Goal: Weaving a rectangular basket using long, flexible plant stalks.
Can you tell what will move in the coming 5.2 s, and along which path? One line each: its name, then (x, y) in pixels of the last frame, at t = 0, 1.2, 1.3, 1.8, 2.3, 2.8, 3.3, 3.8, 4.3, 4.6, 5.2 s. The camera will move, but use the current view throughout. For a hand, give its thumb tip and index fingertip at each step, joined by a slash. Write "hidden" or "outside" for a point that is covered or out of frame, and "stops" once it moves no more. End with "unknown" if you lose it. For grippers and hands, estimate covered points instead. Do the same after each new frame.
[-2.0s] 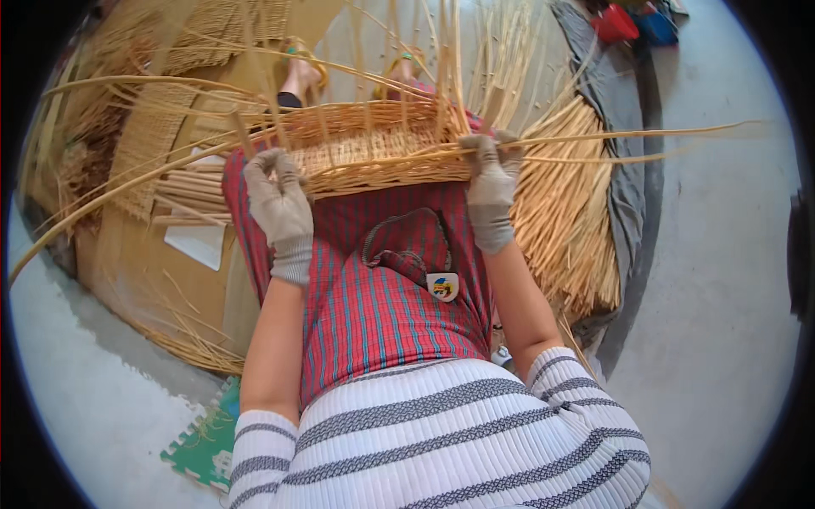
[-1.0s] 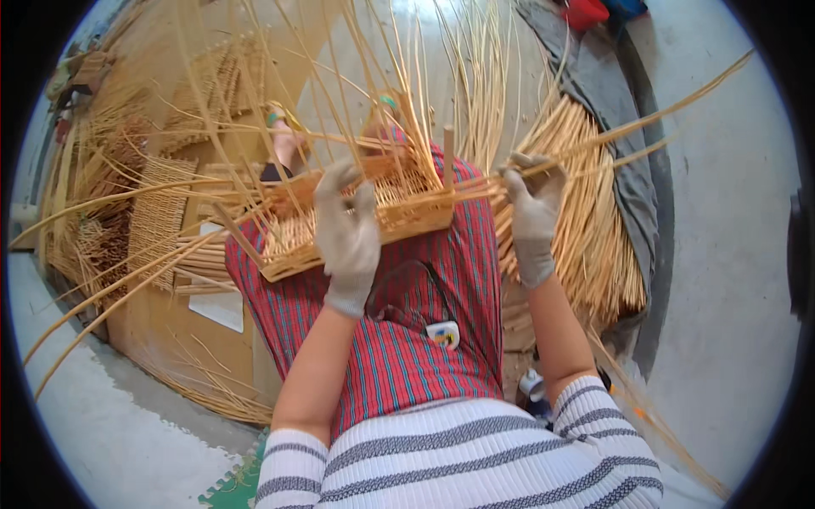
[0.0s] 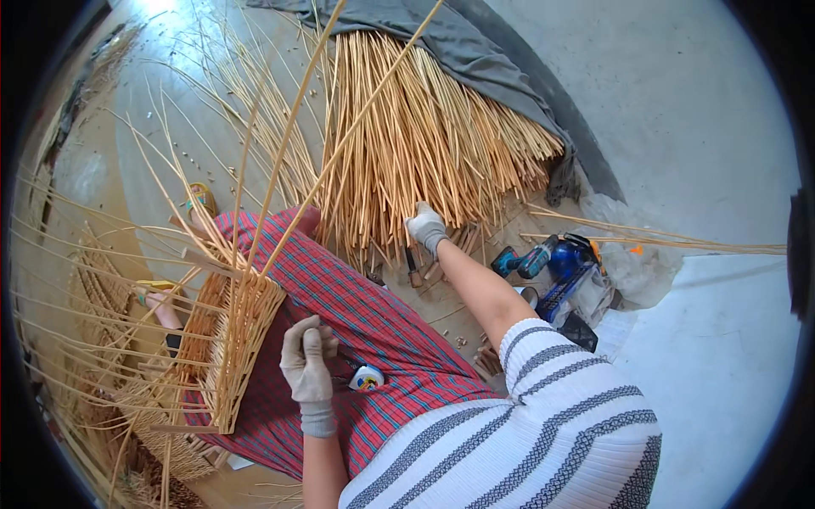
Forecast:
rectangular wicker basket: (229, 346) (225, 341) (226, 338) (223, 348) (218, 354) (225, 329) (219, 355) (219, 349) (222, 346) (216, 347) (225, 341)
long willow stalk: hidden (424, 508) (421, 506) (262, 446) (231, 299) (112, 370) (224, 321) (240, 229) (104, 342) (199, 202) hidden
left hand: (307, 332)/(310, 322) (219, 442)/(209, 428) (223, 436)/(213, 423) (179, 431)/(203, 417) (219, 419)/(213, 415) (228, 400)/(221, 405) (214, 396)/(219, 410) (216, 369)/(228, 362) (221, 365)/(235, 365) stops
right hand: (407, 220)/(418, 205) outside outside/(293, 508) (263, 456)/(263, 459) (239, 339)/(236, 315) (169, 400)/(128, 376) (228, 370)/(223, 357) (235, 295)/(231, 275) (150, 361)/(123, 341) (220, 325)/(206, 301) (188, 344)/(159, 312)

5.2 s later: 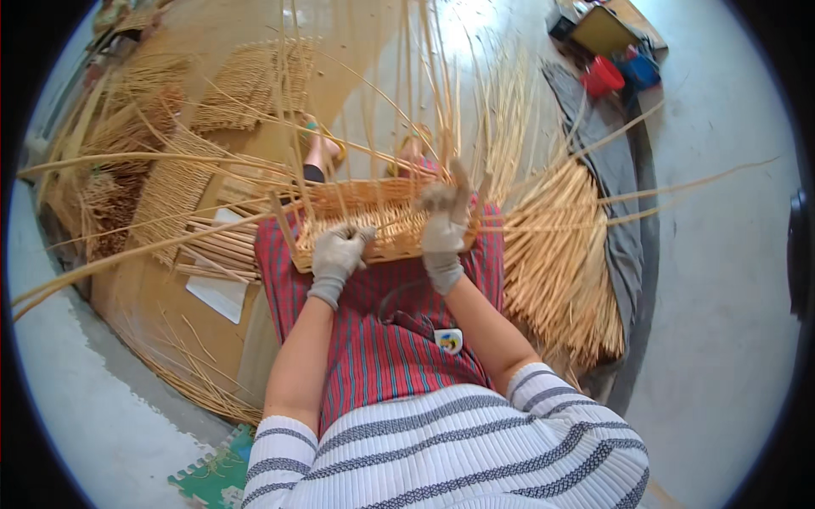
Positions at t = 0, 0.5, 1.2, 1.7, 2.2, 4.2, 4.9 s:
long willow stalk: hidden hidden hidden hidden hidden (528, 230) (501, 227)
left hand: (369, 229)/(364, 244) (372, 204)/(356, 203) (422, 214)/(409, 226) (441, 182)/(408, 169) (419, 274)/(419, 266) (436, 284)/(436, 262) (302, 256)/(290, 235)
right hand: (416, 193)/(438, 160) (479, 213)/(488, 209) (477, 221)/(478, 200) (428, 226)/(426, 211) (430, 328)/(430, 309) (459, 259)/(446, 258) (479, 226)/(481, 221)

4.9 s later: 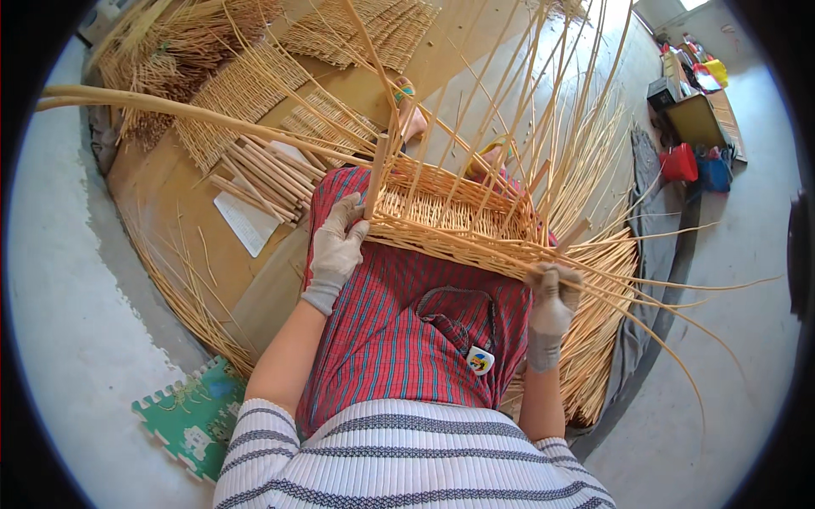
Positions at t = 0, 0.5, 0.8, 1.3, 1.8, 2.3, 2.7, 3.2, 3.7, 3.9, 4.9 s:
rectangular wicker basket: (456, 219) (458, 221) (453, 220) (461, 221) (455, 221) (456, 223) (451, 224) (452, 225) (464, 231) (467, 238) (447, 227)
long willow stalk: (573, 282) (590, 269) hidden hidden hidden hidden hidden hidden hidden hidden hidden
left hand: (365, 225)/(359, 198) (419, 229)/(412, 222) (414, 213)/(411, 230) (414, 206)/(409, 223) (425, 218)/(410, 229) (473, 228)/(466, 219) (476, 226)/(465, 238) (526, 243)/(520, 248) (533, 255)/(526, 245) (524, 282)/(558, 242) (513, 268)/(541, 234)
right hand: (555, 273)/(558, 269) (538, 246)/(541, 246) (440, 114)/(454, 72) (430, 133)/(426, 100) (521, 248)/(522, 236) (551, 251)/(561, 246) (562, 230)/(582, 210) (605, 218)/(613, 207) (631, 246)/(637, 235) (626, 228)/(629, 220) (556, 273)/(573, 255)

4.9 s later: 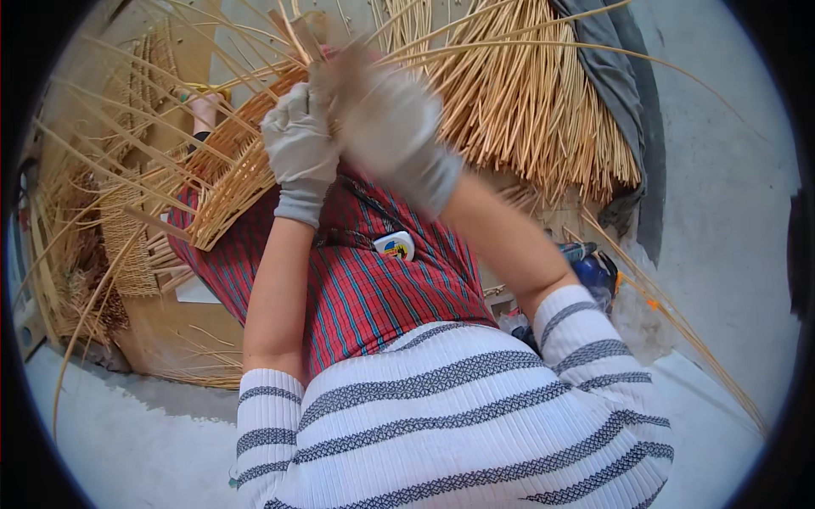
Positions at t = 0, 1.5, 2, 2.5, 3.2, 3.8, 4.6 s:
rectangular wicker basket: (255, 159) (262, 152) (262, 152) (262, 152) (257, 145) (239, 151) (263, 146)
long willow stalk: hidden (505, 147) (459, 140) (338, 183) (366, 390) (218, 235) (142, 107)
left hand: (339, 122)/(312, 72) (380, 195)/(385, 193) (323, 252)/(336, 222) (210, 281)/(209, 270) (206, 234)/(189, 220) (148, 216)/(184, 217) (212, 209)/(201, 212)
right hand: (335, 93)/(333, 56) (507, 145)/(500, 141) (323, 251)/(319, 271) (512, 17)/(526, 72) (217, 344)/(211, 329) (209, 244)/(216, 237) (164, 162)/(137, 125)

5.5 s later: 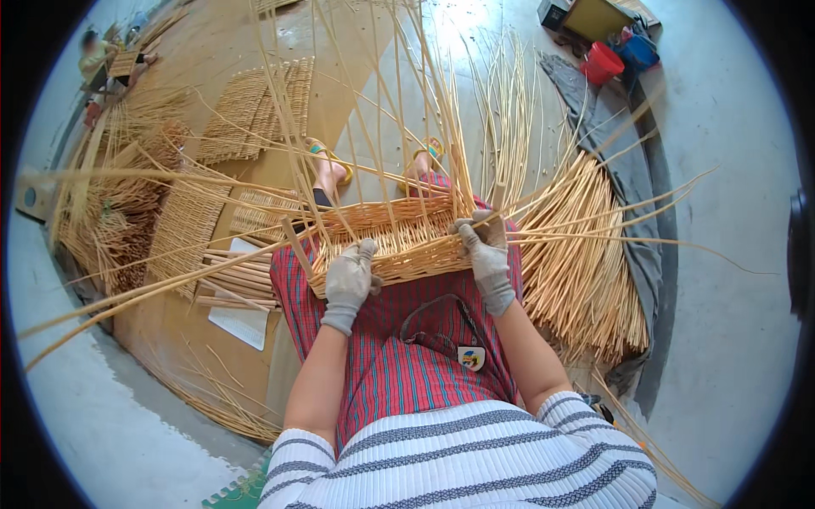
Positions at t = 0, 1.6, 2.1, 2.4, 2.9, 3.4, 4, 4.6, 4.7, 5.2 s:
rectangular wicker basket: (397, 242) (393, 246) (382, 239) (431, 196) (442, 86) (430, 189) (421, 174) (404, 241) stops
left hand: (371, 242)/(375, 254) (442, 229)/(431, 239) (496, 221)/(497, 158) (562, 158)/outside outside (349, 133)/(378, 143) (332, 103)/(357, 95) (376, 272)/(357, 245) (395, 281)/(389, 241) (393, 272)/(396, 234)
right hand: (468, 232)/(478, 222) (536, 265)/(541, 248) (490, 288)/(486, 276) (511, 110)/(504, 87) (585, 1)/(589, 45) (477, 148)/(500, 142) (495, 127)/(509, 128) (435, 240)/(455, 183) (425, 267)/(418, 200) (412, 263)/(416, 215)

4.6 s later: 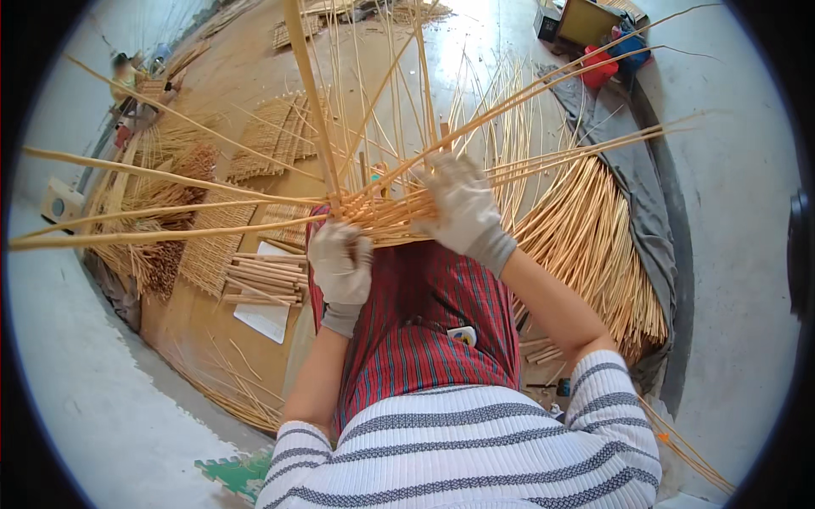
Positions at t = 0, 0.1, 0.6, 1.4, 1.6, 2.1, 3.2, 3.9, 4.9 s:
rectangular wicker basket: (395, 216) (394, 223) (397, 218) (401, 218) (408, 224) (408, 222) (406, 225) (401, 230) (417, 212)
white tape measure: (461, 336) (461, 336) (461, 336) (461, 336) (464, 338) (461, 339) (472, 349) (461, 337) (475, 198)
left hand: (369, 238)/(352, 214) (387, 248)/(377, 209) (386, 242)/(384, 206) (357, 259)/(332, 224) (358, 257)/(340, 227) (362, 260)/(341, 234) (393, 250)/(349, 221) (344, 238)/(341, 227) (310, 218)/(311, 209)
right hand: (416, 209)/(427, 160) (413, 237)/(401, 178) (403, 236)/(404, 195) (431, 277)/(419, 245) (459, 357)/(447, 340) (447, 347)/(456, 335) (327, 114)/(328, 141) (471, 343)/(454, 332) (465, 207)/(467, 205)

